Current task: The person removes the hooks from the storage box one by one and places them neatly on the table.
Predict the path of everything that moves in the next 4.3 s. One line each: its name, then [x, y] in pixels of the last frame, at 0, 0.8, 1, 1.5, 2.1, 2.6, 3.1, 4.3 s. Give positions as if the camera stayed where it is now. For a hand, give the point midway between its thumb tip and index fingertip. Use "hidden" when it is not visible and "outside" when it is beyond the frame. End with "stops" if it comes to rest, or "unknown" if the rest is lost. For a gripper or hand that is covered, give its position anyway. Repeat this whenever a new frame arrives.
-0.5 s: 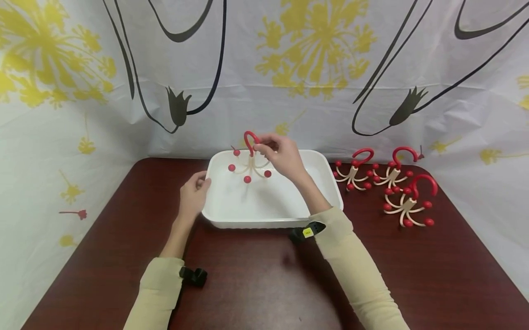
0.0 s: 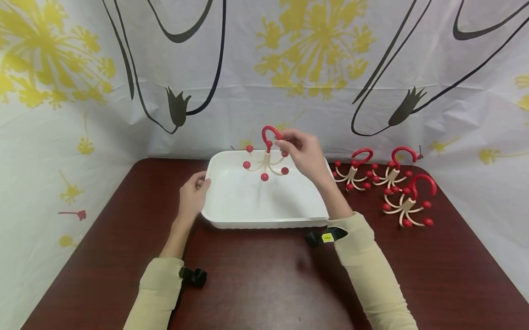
red and beige multi-prong hook: [267, 156] [303, 156] [312, 158] [335, 165] [359, 177] [367, 187] [365, 195] [363, 200]
right hand: [281, 141] [324, 141] [335, 143] [360, 150] [387, 164] [393, 175] [388, 183] [386, 188]

